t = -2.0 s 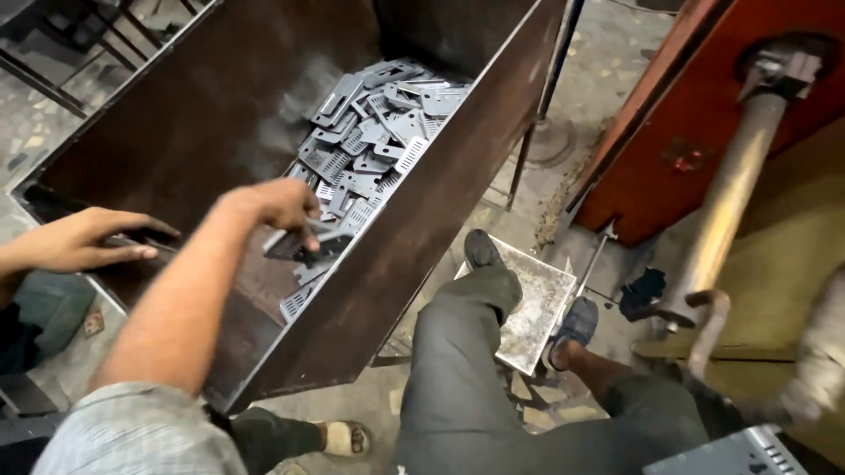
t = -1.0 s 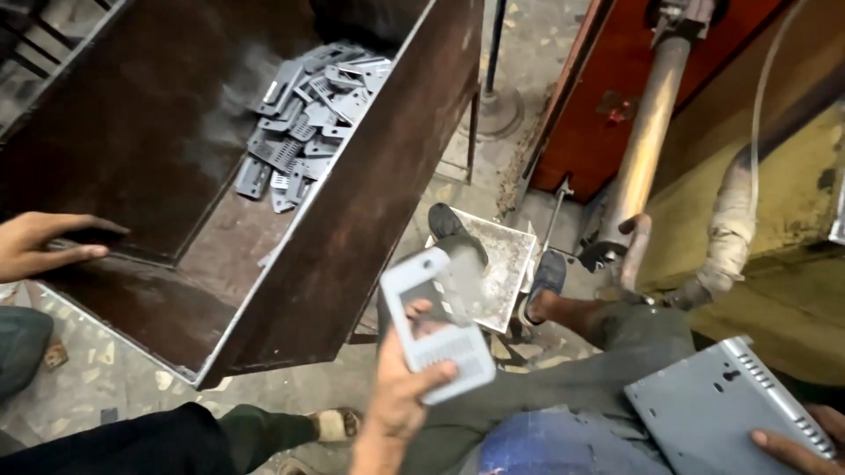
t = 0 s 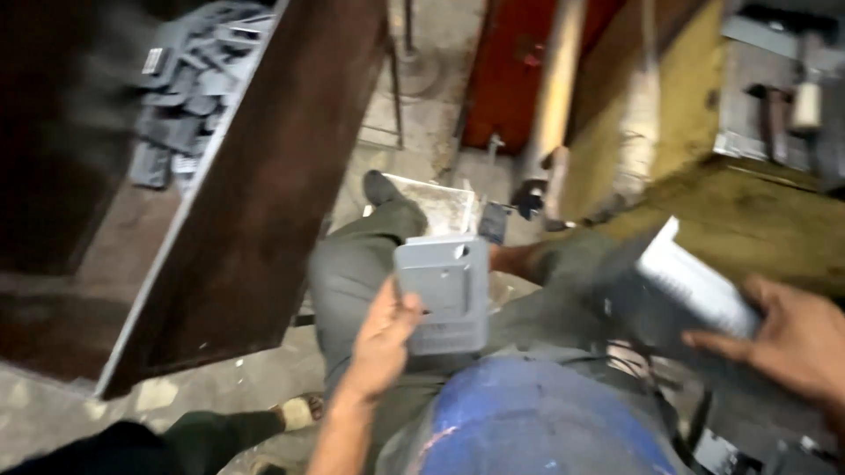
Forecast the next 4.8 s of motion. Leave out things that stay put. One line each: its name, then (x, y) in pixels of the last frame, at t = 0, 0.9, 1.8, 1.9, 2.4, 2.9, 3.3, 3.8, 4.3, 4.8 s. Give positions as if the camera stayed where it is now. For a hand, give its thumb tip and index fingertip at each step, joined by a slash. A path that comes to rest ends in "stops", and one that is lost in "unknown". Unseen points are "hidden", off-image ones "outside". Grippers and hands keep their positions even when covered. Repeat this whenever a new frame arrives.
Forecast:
small grey vented metal end plate: (442, 294) (525, 255) (522, 220) (520, 219) (534, 206) (543, 168) (545, 152) (545, 144) (556, 212) (610, 217)
grey perforated sheet metal chassis: (687, 310) (605, 177) (605, 189) (609, 185) (613, 174) (617, 147) (618, 139) (628, 135) (603, 153) (629, 148)
left hand: (417, 304)/(421, 266) (511, 210)/(500, 220) (495, 185)/(520, 189) (497, 181)/(522, 185) (572, 241)/(502, 165) (577, 203)/(515, 134) (573, 192)/(519, 122) (573, 192)/(521, 121) (522, 170)/(532, 136) (541, 200)/(567, 172)
right hand: (698, 346)/(738, 314) (627, 198)/(613, 208) (605, 203)/(600, 217) (605, 202)/(598, 217) (619, 202)/(611, 210) (637, 176)/(607, 177) (633, 168)/(616, 158) (643, 160)/(613, 163) (643, 167)/(616, 166) (674, 137)/(653, 135)

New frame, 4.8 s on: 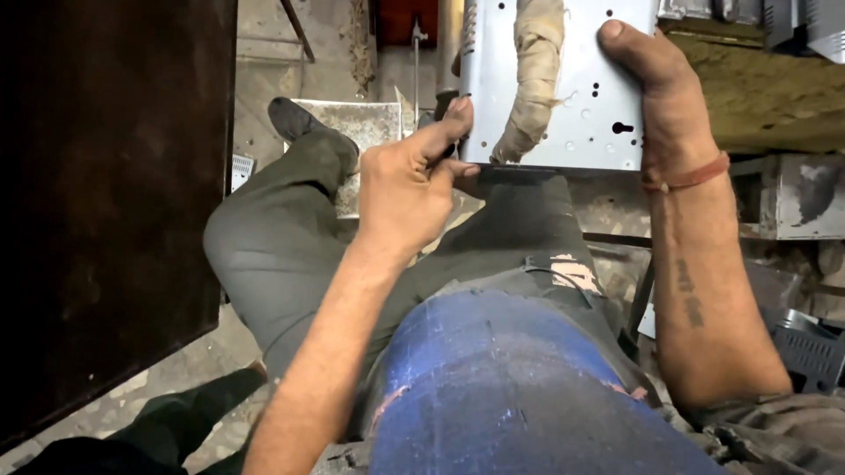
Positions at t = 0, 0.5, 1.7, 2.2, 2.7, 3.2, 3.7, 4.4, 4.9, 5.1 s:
small grey vented metal end plate: (541, 172) (536, 172) (487, 180) (449, 196) (458, 152) (481, 156) (485, 144) (450, 235) (541, 250) (526, 245)
grey perforated sheet metal chassis: (557, 66) (552, 73) (529, 42) (494, 105) (567, 143) (610, 127) (608, 112) (554, 206) (420, 251) (399, 221)
left hand: (445, 166)/(470, 121) (438, 168)/(470, 131) (411, 162)/(401, 118) (452, 153)/(437, 84) (501, 181)/(488, 92) (511, 192)/(505, 107) (500, 173)/(500, 73) (343, 207)/(350, 159) (458, 245)/(436, 253) (466, 226)/(433, 229)
right hand: (621, 37)/(597, 32) (614, 41)/(594, 33) (579, 84)/(578, 96) (505, 168)/(526, 138) (517, 213)/(543, 134) (566, 190)/(566, 130) (559, 182)/(563, 117) (547, 279)/(552, 219) (544, 302)/(568, 175) (509, 297)/(527, 186)

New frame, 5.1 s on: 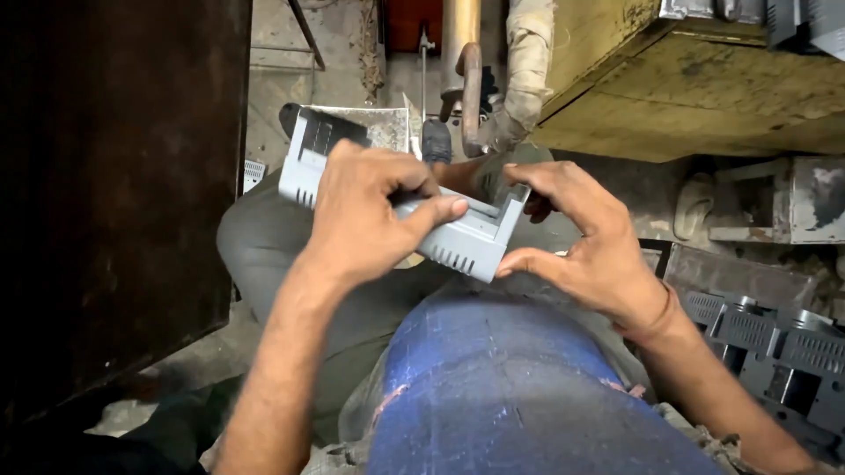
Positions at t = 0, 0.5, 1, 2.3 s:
small grey vented metal end plate: (508, 227) (500, 173) (499, 156) (568, 230)
grey perforated sheet metal chassis: (396, 205) (393, 105) (400, 90) (477, 229)
left hand: (455, 210)/(426, 213) (463, 122)/(431, 119) (470, 108)/(448, 96) (469, 190)/(459, 216)
right hand: (493, 275)/(508, 174) (485, 195)/(515, 138) (492, 179)/(527, 117) (541, 178)/(555, 194)

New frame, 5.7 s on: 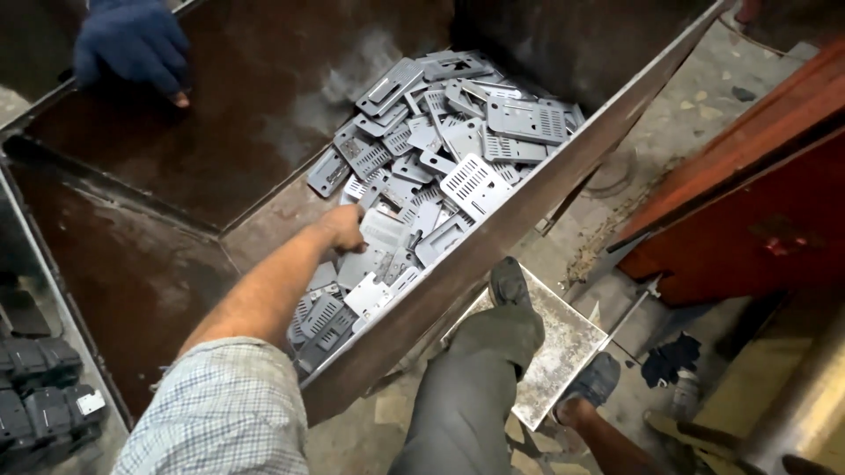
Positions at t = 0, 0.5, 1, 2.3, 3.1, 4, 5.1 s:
small grey vented metal end plate: hidden (439, 231) outside outside outside outside outside
left hand: (362, 249)/(361, 235) (407, 214)/(432, 139) outside outside outside outside/(756, 463) outside

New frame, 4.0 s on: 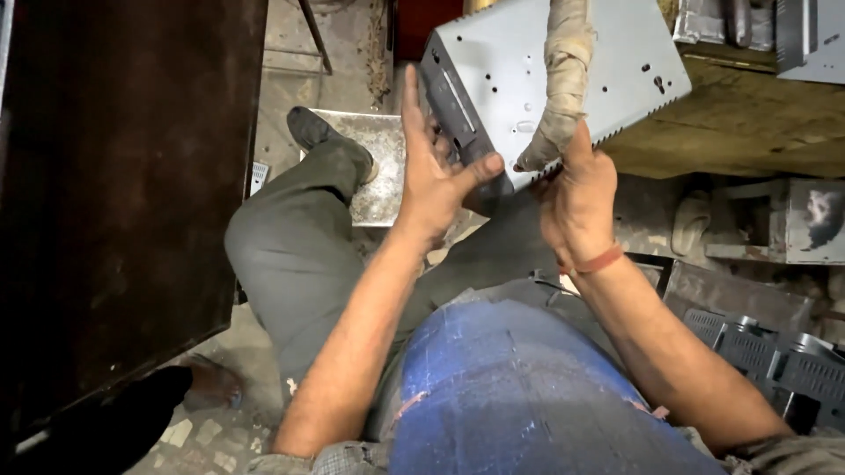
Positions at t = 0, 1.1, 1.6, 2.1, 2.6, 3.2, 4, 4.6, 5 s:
small grey vented metal end plate: (459, 121) (482, 187) (558, 183) (549, 180) (554, 177) (519, 178) (496, 188) (471, 189) (470, 162)
grey perforated sheet metal chassis: (561, 82) (531, 88) (570, 75) (557, 80) (560, 80) (558, 65) (545, 64) (509, 88) (523, 165)
left hand: (504, 167)/(410, 73) (426, 134)/(423, 92) (472, 176)/(489, 144) (463, 189)/(480, 150) (471, 178)/(486, 142) (428, 171)/(454, 119) (438, 204)/(419, 103) (461, 167)/(449, 98) (514, 170)/(489, 88)
right hand: (584, 122)/(551, 137) (581, 116)/(568, 121) (632, 59)/(613, 62) (625, 50)/(604, 48) (625, 55)/(598, 48) (630, 65)/(602, 68) (594, 115)/(595, 82) (544, 149)/(515, 144) (511, 214)/(517, 148)

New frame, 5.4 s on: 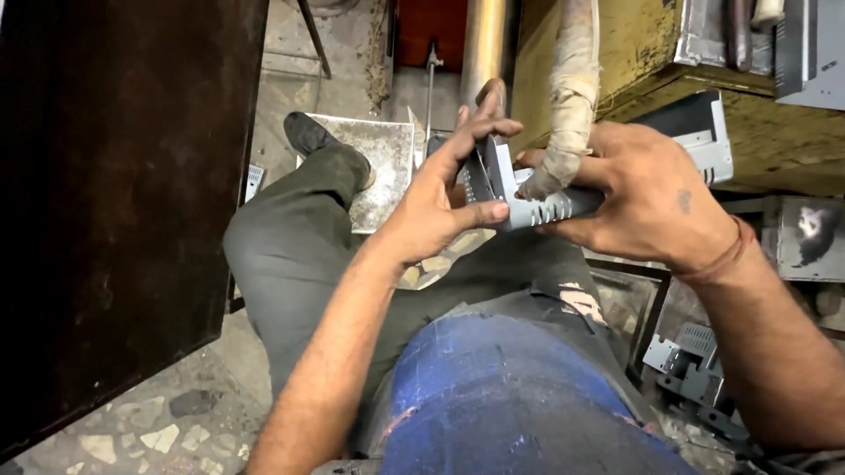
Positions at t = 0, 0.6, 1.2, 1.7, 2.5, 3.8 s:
small grey vented metal end plate: (491, 178) (489, 180) (499, 161) (462, 254) (520, 236) (531, 162)
grey perforated sheet metal chassis: (614, 165) (607, 164) (605, 146) (525, 158) (408, 175) (418, 89)
left hand: (514, 221)/(518, 135) (512, 222)/(523, 127) (488, 160)/(501, 101) (360, 285)/(371, 246) (475, 196)/(455, 188) (488, 111)/(458, 93)
right hand: (555, 228)/(529, 169) (531, 231)/(530, 166) (546, 204)/(531, 155) (540, 328)/(549, 220) (502, 262)/(527, 193) (541, 165)/(546, 127)

